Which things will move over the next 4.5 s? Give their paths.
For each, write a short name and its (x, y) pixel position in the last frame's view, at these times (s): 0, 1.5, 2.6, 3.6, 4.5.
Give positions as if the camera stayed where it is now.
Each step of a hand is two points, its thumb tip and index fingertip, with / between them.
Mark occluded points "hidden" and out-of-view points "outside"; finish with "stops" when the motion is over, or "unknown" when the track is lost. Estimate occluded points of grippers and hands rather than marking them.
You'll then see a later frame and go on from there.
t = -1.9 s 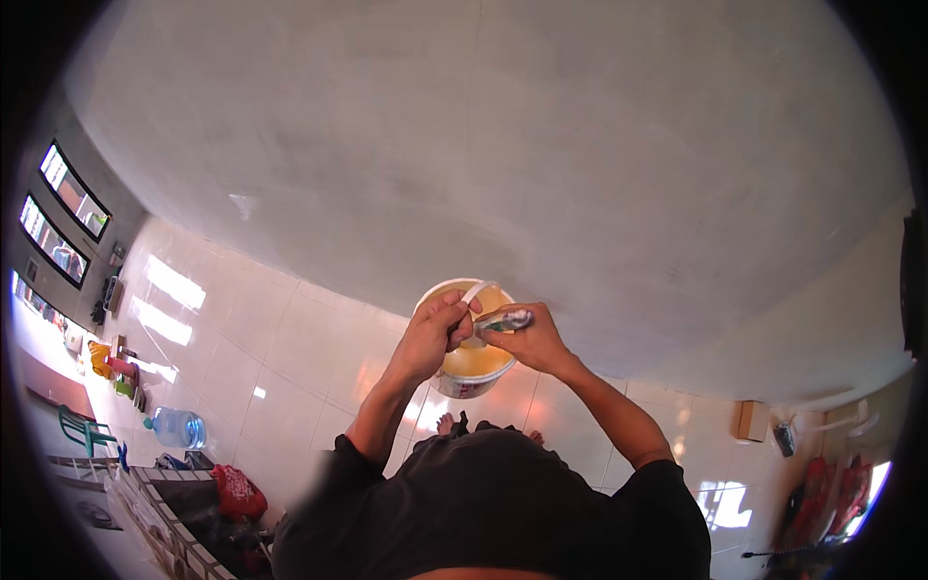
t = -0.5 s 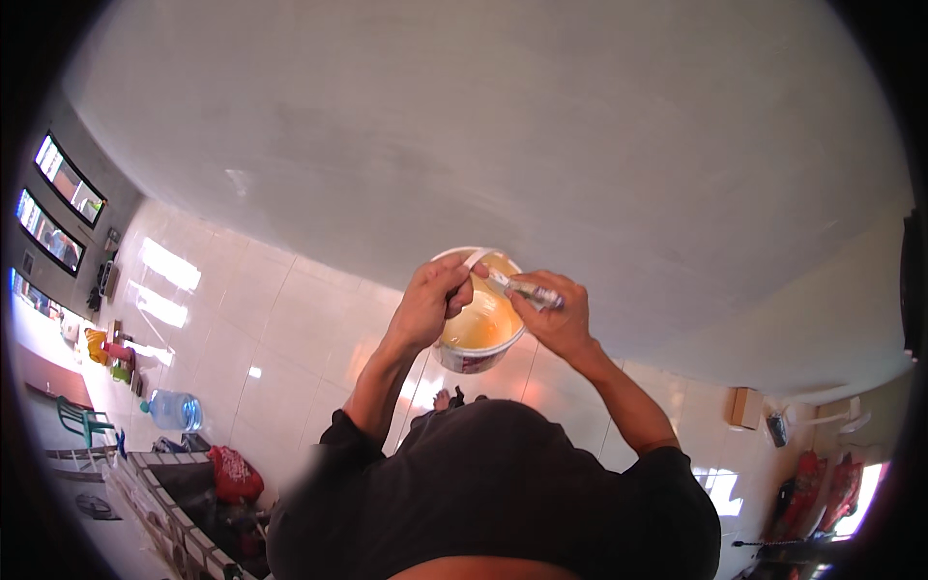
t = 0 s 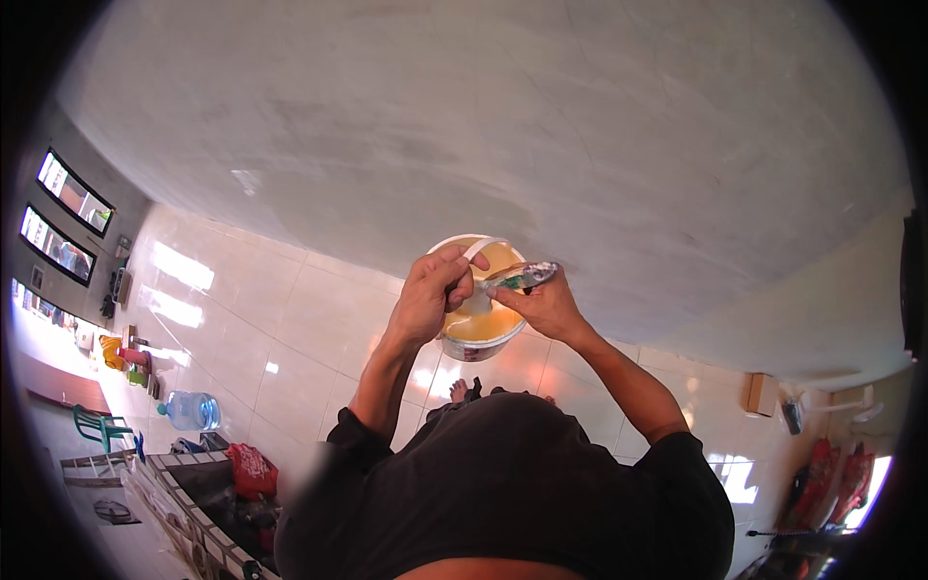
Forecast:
white paint bucket: (477, 303) (466, 300) (452, 292) (466, 291) (476, 298)
wide paintbrush: (500, 283) (454, 263) (514, 262) (509, 265) (535, 275)
left hand: (462, 259)/(483, 265) (421, 255)/(440, 261) (460, 250)/(483, 261) (464, 252)/(486, 261) (457, 246)/(474, 253)
right hand: (495, 294)/(496, 281) (466, 273)/(470, 270) (510, 267)/(511, 253) (508, 267)/(509, 252) (541, 274)/(541, 270)

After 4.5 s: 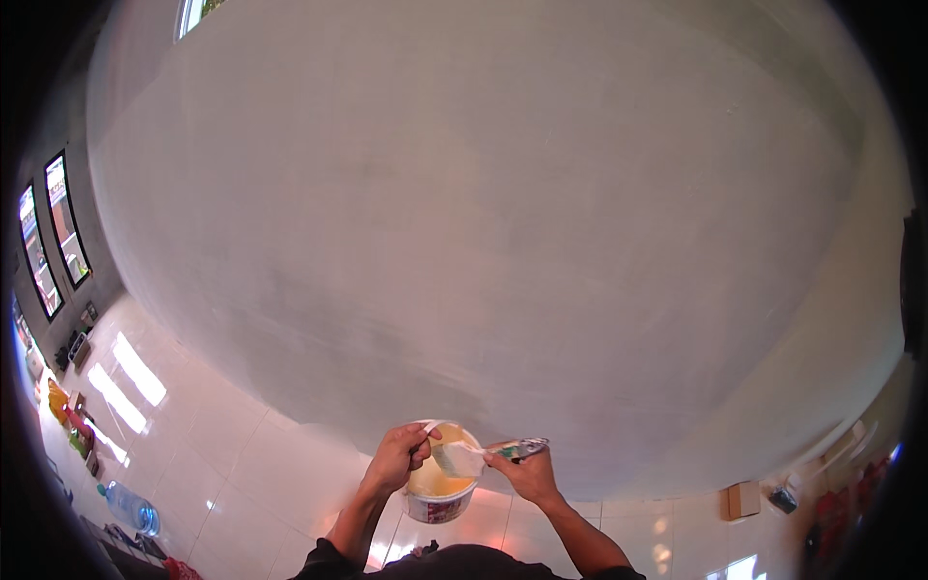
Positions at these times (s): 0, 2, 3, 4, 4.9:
white paint bucket: (439, 473) (435, 465) (500, 473) (528, 470) (540, 468)
wide paintbrush: (489, 454) outside (750, 57) (796, 97) (859, 163)
left hand: (423, 431)/(437, 437) (423, 435)/(429, 435) (481, 447)/(485, 438) (507, 443)/(509, 445) (518, 452)/(518, 444)
right hand: (493, 453)/(494, 450) outside (755, 61)/(756, 78) (802, 99)/(802, 115) (859, 157)/(859, 174)

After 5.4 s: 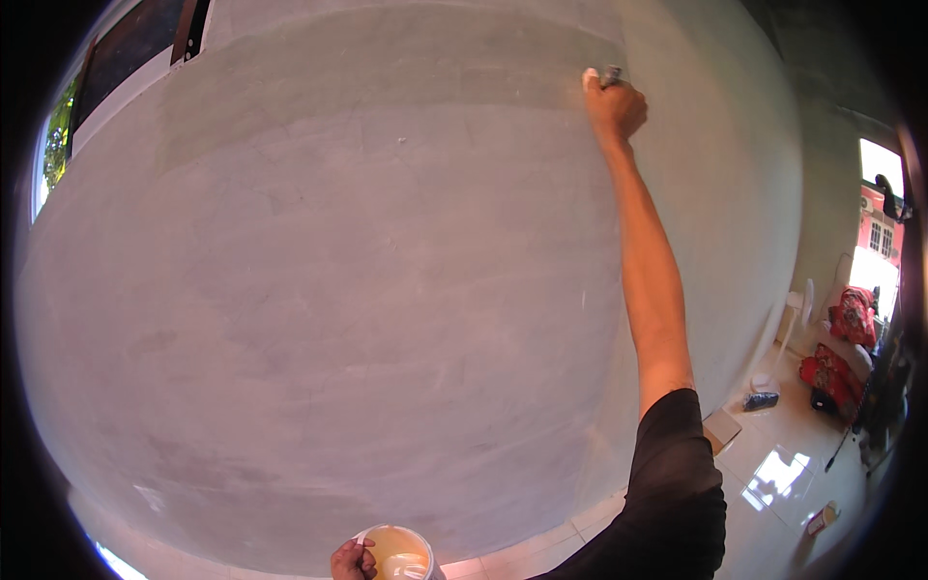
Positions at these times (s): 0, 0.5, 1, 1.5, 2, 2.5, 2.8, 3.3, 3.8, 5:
white paint bucket: (397, 558) (377, 575) (354, 576) (371, 569) (378, 570) (373, 571) (343, 571) (306, 553) (325, 560) (348, 564)
wide paintbrush: (603, 77) (290, 125) (571, 154) (613, 105) (643, 102) (454, 90) (323, 295) (374, 516) (366, 553) (367, 557)
left hand: (368, 551)/(372, 551) (334, 553)/(348, 553) (320, 551)/(334, 554) (336, 556)/(341, 555) (347, 557)/(350, 551) (335, 555)/(344, 553) (313, 549)/(329, 553) (304, 529)/(321, 535) (318, 539)/(335, 544) (328, 549)/(345, 551)
right hand: (590, 73)/(604, 93) (279, 125)/(304, 151) (565, 153)/(572, 160) (596, 97)/(611, 119) (634, 93)/(644, 115) (442, 85)/(465, 110) (342, 298)/(344, 288) (374, 518)/(372, 510) (362, 563)/(369, 557) (371, 558)/(369, 552)

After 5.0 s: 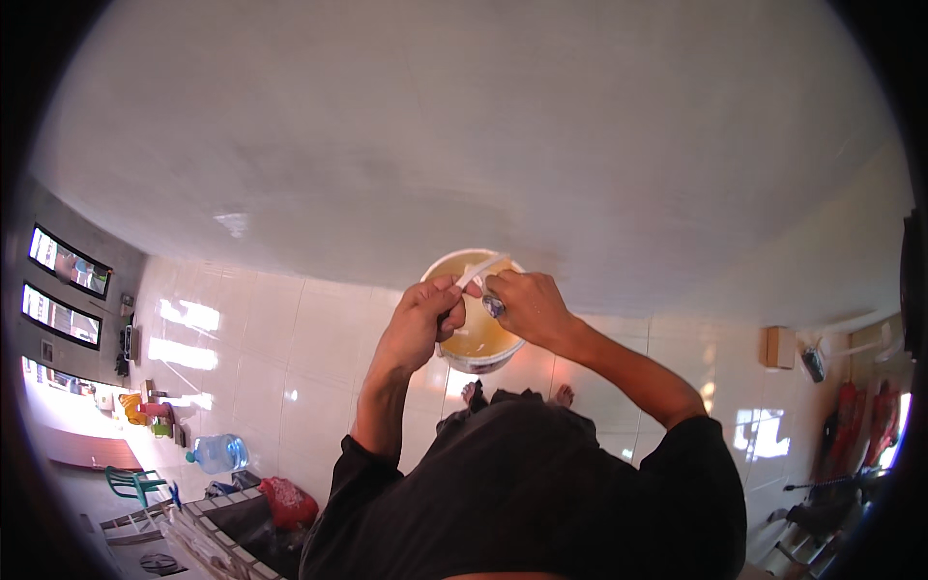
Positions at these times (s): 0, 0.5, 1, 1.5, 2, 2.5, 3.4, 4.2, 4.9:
white paint bucket: (476, 313) (482, 324) (480, 323) (477, 311) (482, 291) (476, 310) (475, 317) (474, 309) (486, 315)
wide paintbrush: (490, 300) (489, 286) (498, 280) (498, 281) (505, 269) (490, 306) (496, 282) outside hidden
left hand: (457, 287)/(477, 292) (463, 273)/(482, 280) (461, 277)/(481, 284) (462, 272)/(482, 281) (458, 276)/(477, 283) (459, 271)/(480, 275) (459, 271)/(479, 276) (459, 272)/(475, 272) (455, 271)/(472, 272)
right hand: (496, 302)/(495, 293) (483, 300)/(486, 287) (493, 292)/(494, 276) (494, 289)/(497, 280) (512, 278)/(510, 264) (485, 310)/(490, 305) (490, 288)/(494, 278) outside unknown

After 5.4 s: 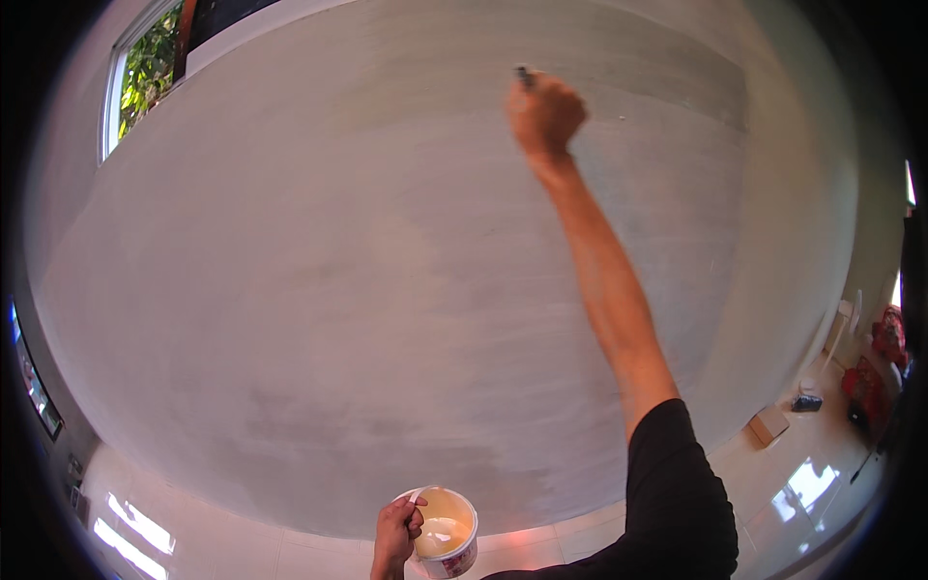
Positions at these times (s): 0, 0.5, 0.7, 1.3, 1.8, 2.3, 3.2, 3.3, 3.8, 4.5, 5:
white paint bucket: (441, 532) (446, 531) (454, 527) (483, 520) (489, 519) (496, 512) (532, 500) (529, 500) (520, 503) stops
wide paintbrush: (523, 77) (586, 87) (678, 108) (607, 93) (654, 93) (730, 132) (754, 136) (754, 135) (710, 126) (752, 138) (738, 130)
left hand: (409, 504)/(423, 505) (403, 504)/(416, 505) (409, 499)/(423, 501) (441, 496)/(451, 495) (461, 503)/(463, 495) (463, 500)/(464, 490) (496, 479)/(504, 484) (497, 479)/(503, 483) (495, 490)/(494, 482) stops
right hand: (519, 85)/(527, 87) (588, 81)/(594, 101) (677, 99)/(681, 116) (610, 88)/(613, 99) (654, 91)/(657, 108) (725, 124)/(728, 138) (749, 132)/(754, 144) (750, 131)/(755, 143) (714, 121)/(716, 135) (748, 133)/(754, 146) (731, 122)/(738, 135)

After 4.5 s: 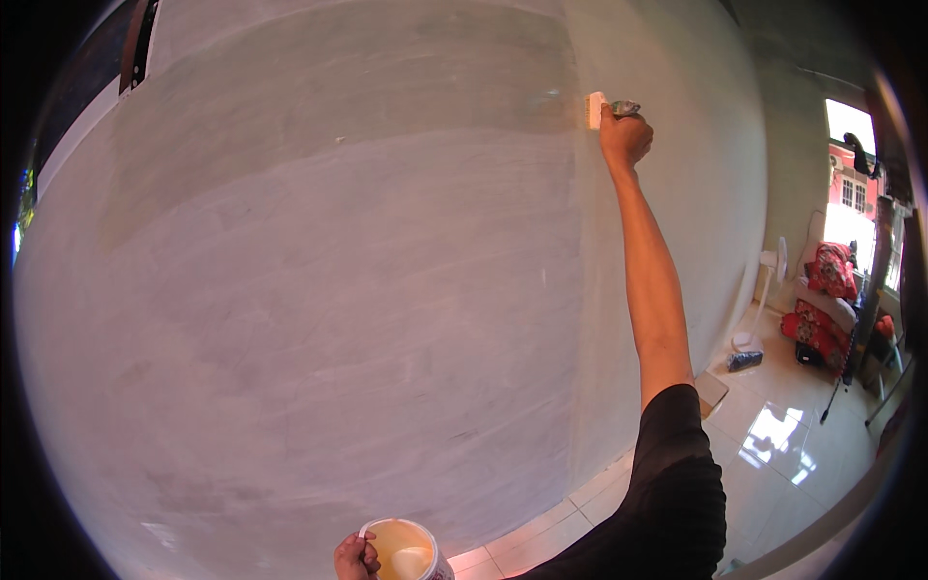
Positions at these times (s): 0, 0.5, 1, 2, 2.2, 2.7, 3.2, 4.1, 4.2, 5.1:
white paint bucket: (403, 552) (409, 550) (406, 555) (404, 558) (406, 555) (421, 556) (421, 557) (420, 563) (417, 563) (404, 555)
wide paintbrush: (610, 110) (593, 105) (595, 91) (286, 121) (187, 107) (463, 12) (197, 77) (190, 139) (170, 168) (473, 480)
left hand: (371, 545)/(373, 536) (376, 543)/(378, 535) (359, 535)/(373, 534) (382, 537)/(398, 535) (379, 535)/(395, 531) (388, 544)/(403, 540) (384, 543)/(399, 540) (380, 549)/(396, 546) (373, 549)/(388, 546) (364, 545)/(385, 543)
right hand: (604, 105)/(615, 119) (582, 97)/(595, 110) (587, 83)/(604, 102) (285, 127)/(294, 123) (194, 108)/(205, 121) (457, 18)/(463, 30) (212, 86)/(222, 87) (202, 146)/(203, 140) (189, 177)/(191, 164) (471, 478)/(468, 478)

